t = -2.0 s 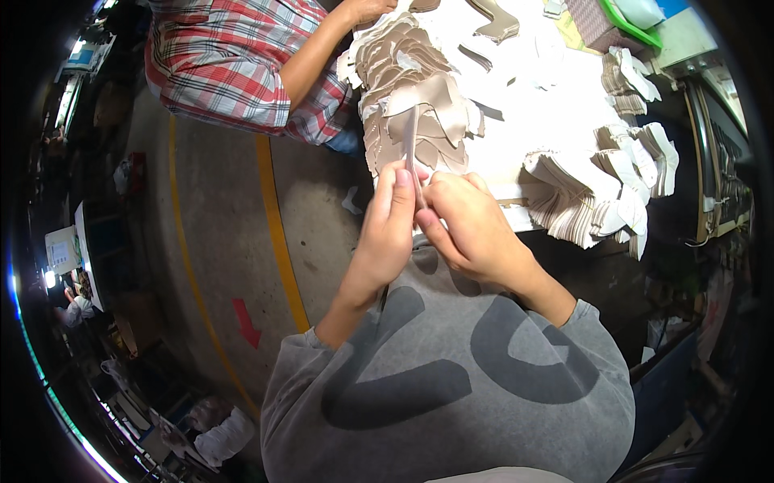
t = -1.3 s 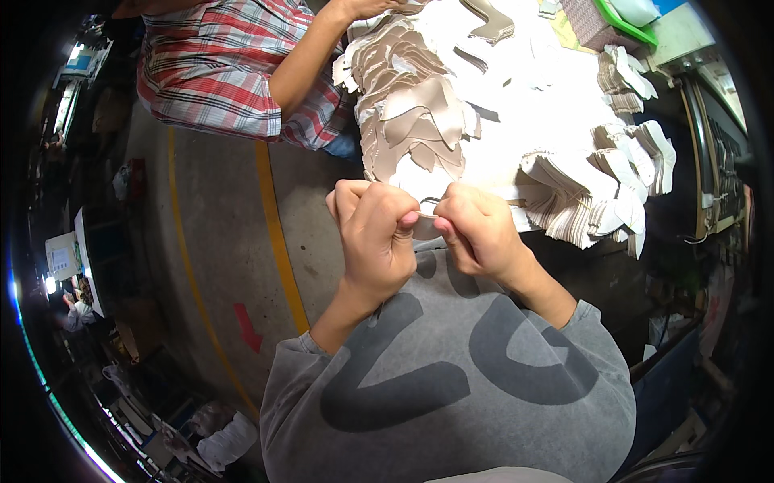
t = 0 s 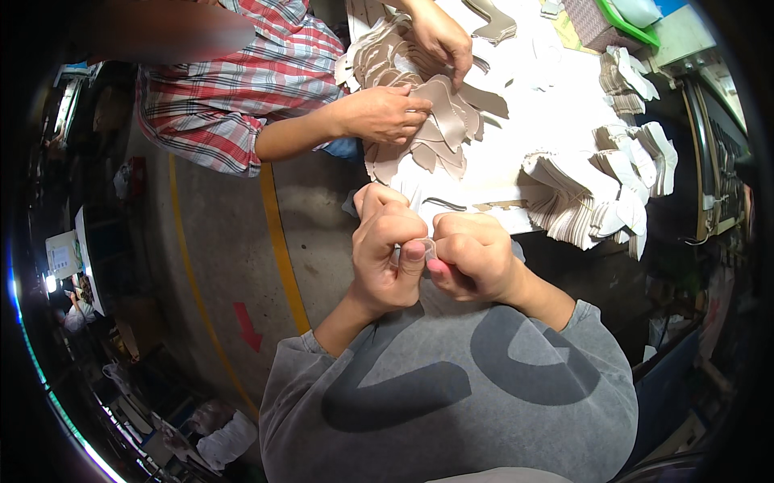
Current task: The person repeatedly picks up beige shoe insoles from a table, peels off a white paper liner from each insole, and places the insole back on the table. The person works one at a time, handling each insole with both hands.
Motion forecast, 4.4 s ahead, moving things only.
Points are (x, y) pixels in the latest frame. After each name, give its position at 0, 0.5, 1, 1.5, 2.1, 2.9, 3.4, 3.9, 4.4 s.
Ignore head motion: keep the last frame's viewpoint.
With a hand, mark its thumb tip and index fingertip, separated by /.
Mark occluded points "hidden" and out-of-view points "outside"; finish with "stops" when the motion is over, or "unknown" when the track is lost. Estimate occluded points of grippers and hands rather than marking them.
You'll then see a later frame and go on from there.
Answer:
beige insole piece: (428, 249) (426, 251) (437, 255) (431, 233) (429, 203) (429, 195) (419, 198) (425, 225) (421, 223)
left hand: (432, 244)/(422, 237) (432, 219)/(411, 235) (443, 226)/(420, 237) (445, 214)/(420, 227) (428, 197)/(420, 211) (431, 182)/(421, 198) (417, 175)/(412, 185) (425, 215)/(418, 196) (425, 216)/(418, 193)
right hand: (416, 261)/(446, 262) (422, 233)/(444, 245) (424, 255)/(447, 255) (420, 197)/(445, 213) (427, 193)/(450, 212) (424, 190)/(445, 211) (424, 185)/(438, 206) (429, 208)/(440, 238) (426, 204)/(432, 240)

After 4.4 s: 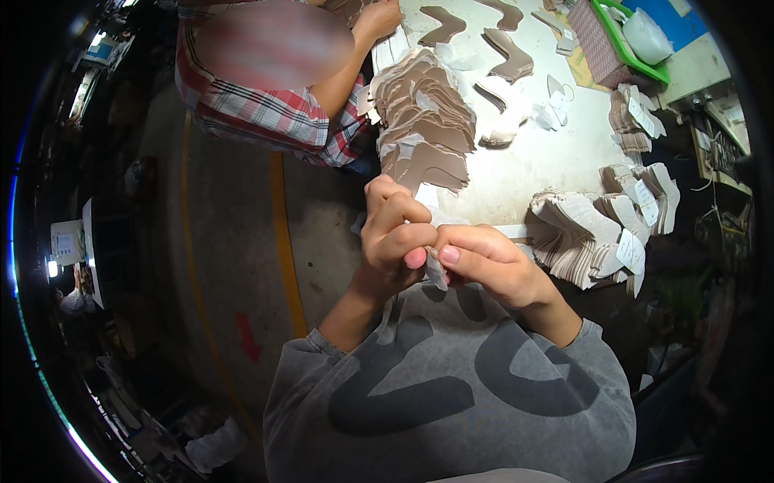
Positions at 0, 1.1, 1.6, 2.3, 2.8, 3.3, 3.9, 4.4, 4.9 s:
beige insole piece: (435, 266) (434, 272) (431, 277) (432, 267) (427, 254) (444, 185) (444, 193) (436, 202) (435, 213)
left hand: (440, 261)/(434, 236) (443, 281)/(431, 238) (440, 285)/(430, 244) (448, 266)/(429, 233) (441, 239)/(427, 222) (444, 203)/(435, 211) (437, 222)/(440, 225) (428, 223)/(433, 230) (433, 229)/(431, 231)
right hand: (442, 249)/(444, 280) (440, 265)/(445, 276) (437, 275)/(439, 281) (433, 261)/(417, 267) (434, 241)/(413, 252) (443, 208)/(445, 222) (439, 223)/(449, 231) (436, 225)/(452, 232) (440, 226)/(441, 237)

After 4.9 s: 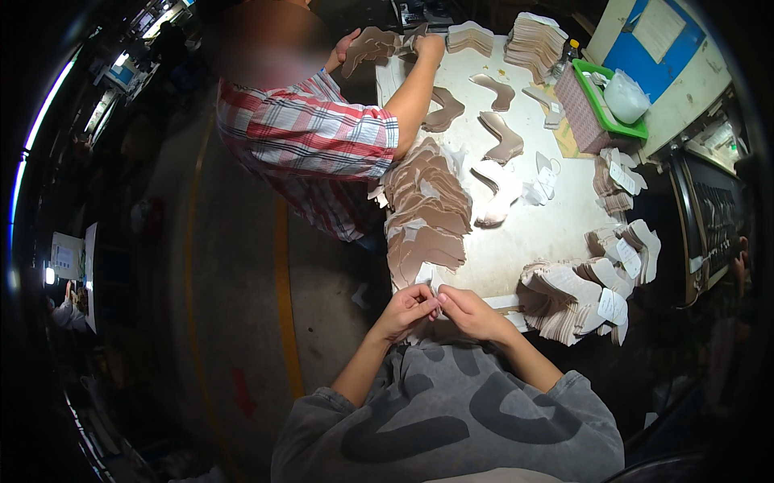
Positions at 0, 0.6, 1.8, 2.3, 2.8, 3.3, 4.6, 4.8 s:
beige insole piece: (435, 287) (433, 298) (439, 309) (451, 294) (477, 262) (573, 248) (430, 222) (430, 222)
beige insole piece with white backing: hidden hidden hidden (421, 299) (395, 267) (362, 251) (420, 234) (420, 234)
left hand: (433, 301)/(432, 303) (427, 316)/(426, 322) (434, 321)/(422, 314) (409, 299)/(401, 285) (340, 283)/(330, 266) (348, 262)/(345, 252) (412, 306)/(400, 297) (408, 296)/(397, 292)
right hand: (439, 298)/(441, 308) (434, 320)/(443, 323) (439, 320)/(445, 330) (462, 283)/(454, 294) (532, 266)/(530, 281) (616, 270)/(607, 293) (465, 248)/(467, 246) (457, 269)/(461, 263)

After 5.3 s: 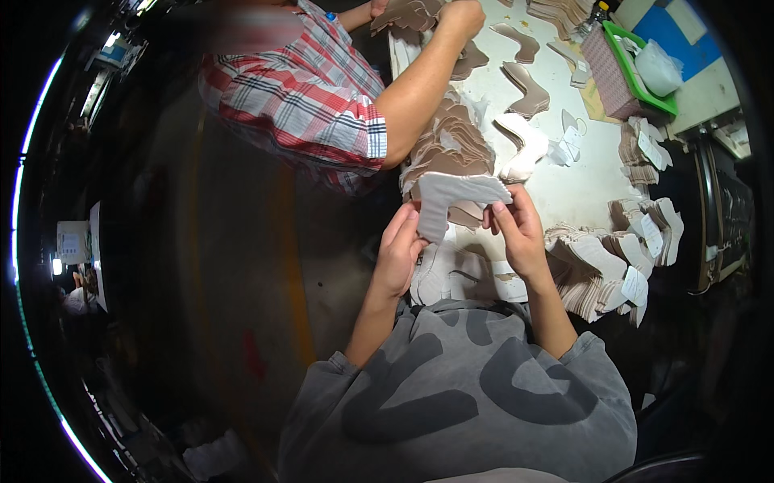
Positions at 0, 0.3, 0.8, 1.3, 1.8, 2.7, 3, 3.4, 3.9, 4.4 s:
beige insole piece: (447, 193) (442, 202) (436, 214) (427, 236) (454, 274) (458, 281) (461, 286) (464, 280) (468, 279) (455, 273)
left hand: (408, 212)/(431, 201) (411, 219)/(451, 214) (435, 230)/(440, 210) (415, 231)/(405, 223) (444, 257)/(439, 260) (461, 281)/(447, 280) (465, 288)/(450, 294) (466, 277)/(458, 287) (468, 274)/(459, 285) (459, 272)/(448, 285)
right hand: (495, 205)/(488, 197) (493, 202)/(484, 193) (456, 274)/(470, 226) (445, 258)/(458, 255) (464, 282)/(465, 280) (466, 284)/(481, 288) (459, 288)/(474, 298) (460, 289)/(477, 297) (465, 277)/(475, 285) (450, 277)/(465, 286)

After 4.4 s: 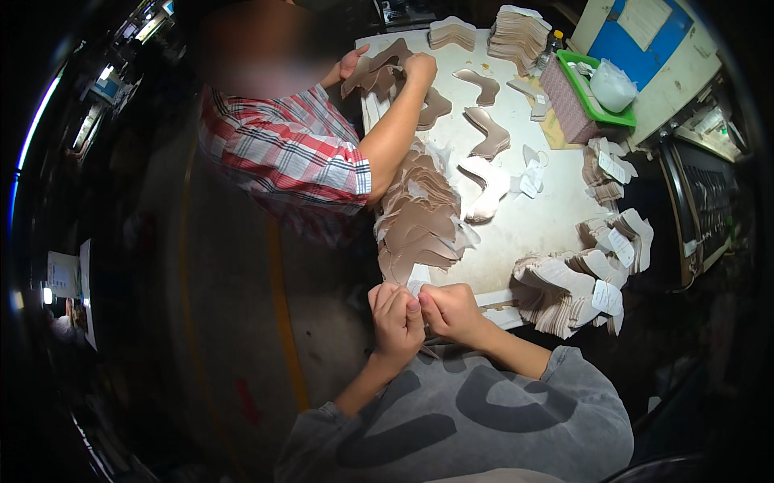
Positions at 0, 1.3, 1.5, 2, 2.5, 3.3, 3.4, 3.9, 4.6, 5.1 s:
beige insole piece: (421, 302) (436, 322) (433, 320) (432, 317) (430, 302) (418, 330) (418, 330) (417, 329) (414, 331) (422, 294)
left hand: (422, 296)/(413, 310) (439, 310)/(430, 322) (435, 308)/(426, 320) (433, 301)/(424, 314) (429, 290)/(422, 302) (404, 305)/(408, 300) (405, 306)/(409, 301) (401, 312)/(409, 301) (406, 317)/(408, 305) (416, 294)/(401, 293)
right hand: (415, 303)/(430, 312) (430, 322)/(445, 327) (426, 313)/(440, 322) (426, 308)/(439, 317) (425, 302)/(434, 312) (423, 318)/(425, 336) (423, 318)/(425, 336) (423, 318)/(423, 339) (419, 331)/(420, 339) (428, 315)/(442, 324)

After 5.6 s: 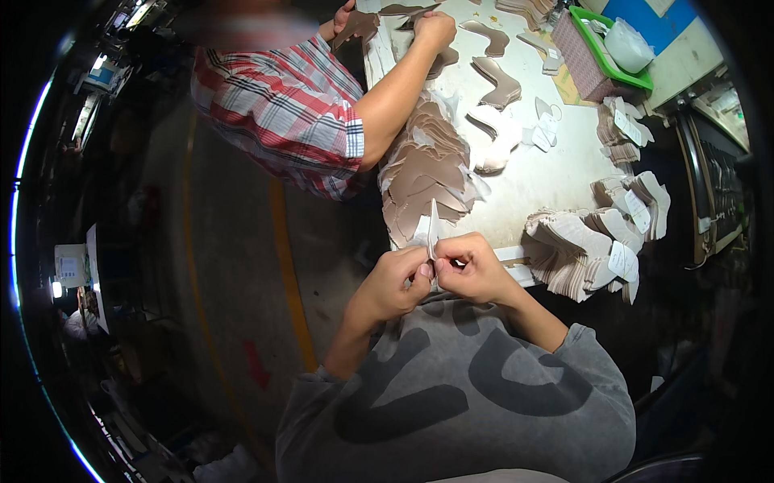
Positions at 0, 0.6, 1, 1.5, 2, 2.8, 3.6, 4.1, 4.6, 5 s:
beige insole piece: (433, 235) (372, 235) (304, 223) (298, 226) (408, 221) (422, 162) stops
beige insole piece with white backing: hidden (445, 229) (574, 174) (422, 163) (427, 161) hidden hidden hidden hidden hidden
beige insole piece: hidden (430, 250) (430, 250) (430, 250) (430, 250) (430, 250) (407, 241) (376, 212) (406, 245) (405, 249)
left hand: (429, 267)/(431, 269) (326, 257)/(350, 237) (249, 263)/(263, 265) (249, 262)/(260, 274) (360, 231)/(394, 225) (396, 215)/(381, 209) (401, 232)/(427, 242) (384, 221)/(396, 205) (414, 234)/(409, 243) (420, 231)/(413, 245)
right hand: (433, 267)/(448, 279) (473, 233)/(482, 251) (619, 201)/(599, 199) (454, 176)/(466, 191) (432, 230)/(413, 218) (439, 200)/(450, 176) (435, 242)/(431, 208) (420, 244)/(426, 236) (421, 242)/(437, 249) (422, 231)/(434, 244)

